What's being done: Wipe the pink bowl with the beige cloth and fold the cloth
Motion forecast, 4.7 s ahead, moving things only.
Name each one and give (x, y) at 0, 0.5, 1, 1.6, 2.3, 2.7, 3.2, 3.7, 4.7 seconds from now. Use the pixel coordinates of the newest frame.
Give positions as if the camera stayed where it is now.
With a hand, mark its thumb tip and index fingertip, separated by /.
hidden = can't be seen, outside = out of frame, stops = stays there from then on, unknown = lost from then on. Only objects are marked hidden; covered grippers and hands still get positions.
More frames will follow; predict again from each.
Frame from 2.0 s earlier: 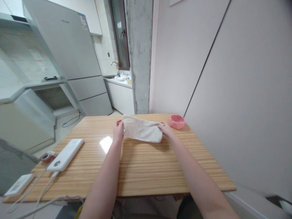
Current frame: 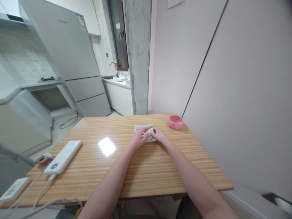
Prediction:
beige cloth: (145, 132) (187, 148) (193, 149) (193, 149) (193, 149) (193, 149) (196, 149) (144, 153) (83, 160)
pink bowl: (175, 122) (175, 122) (175, 122) (175, 122) (145, 127) (107, 123) (97, 129) stops
right hand: (151, 133)/(150, 133) (192, 143)/(190, 139) (137, 132)/(134, 131) (164, 122)/(167, 118) (145, 135)/(145, 130) (149, 133)/(147, 126) (170, 141)/(170, 137) (139, 140)/(140, 141) (148, 127)/(146, 128)

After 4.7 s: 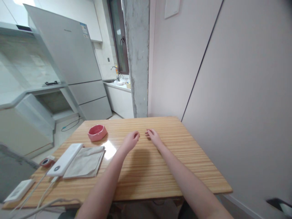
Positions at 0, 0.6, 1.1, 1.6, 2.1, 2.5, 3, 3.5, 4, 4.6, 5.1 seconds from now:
beige cloth: (85, 162) (85, 162) (85, 162) (85, 162) (85, 162) (85, 162) (87, 161) (119, 161) (141, 141) (143, 132) (145, 133)
pink bowl: (97, 133) (97, 133) (97, 133) (107, 127) (142, 133) (142, 135) (142, 135) (142, 135) (140, 134) (138, 133) (142, 129)
left hand: (139, 135)/(140, 138) (148, 137)/(152, 136) (116, 126)/(112, 121) (113, 131)/(112, 128) (142, 140)/(144, 138) (142, 142)/(145, 138) (94, 149)/(98, 144) (111, 152)/(113, 143) (137, 127)/(135, 124) (138, 133)/(138, 131) (142, 130)/(139, 129)

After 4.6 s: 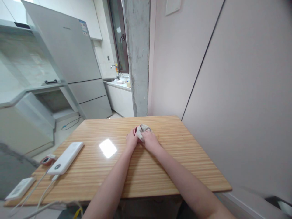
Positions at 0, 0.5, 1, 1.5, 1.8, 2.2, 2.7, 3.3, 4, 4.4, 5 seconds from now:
left hand: (137, 132)/(138, 130) (142, 129)/(139, 128) (137, 127)/(135, 128) (138, 128)/(134, 124) stops

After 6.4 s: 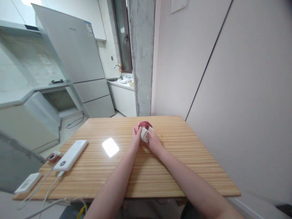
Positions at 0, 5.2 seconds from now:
right hand: (143, 138)/(140, 135) (147, 139)/(146, 137)

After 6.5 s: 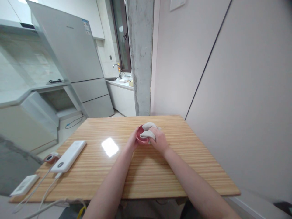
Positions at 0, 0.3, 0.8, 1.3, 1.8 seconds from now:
beige cloth: (149, 131) (145, 135) (142, 135) (145, 133) (144, 133)

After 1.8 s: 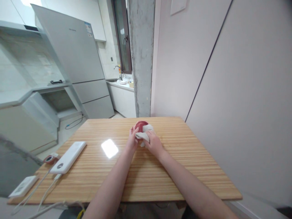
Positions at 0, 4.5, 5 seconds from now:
beige cloth: (145, 134) (157, 130) (158, 129)
pink bowl: (141, 130) (150, 136) (149, 135)
left hand: (140, 128)/(139, 125) (147, 130)/(148, 131) (146, 130)/(146, 130)
right hand: (145, 138)/(143, 136) (157, 126)/(153, 128) (157, 125)/(153, 126)

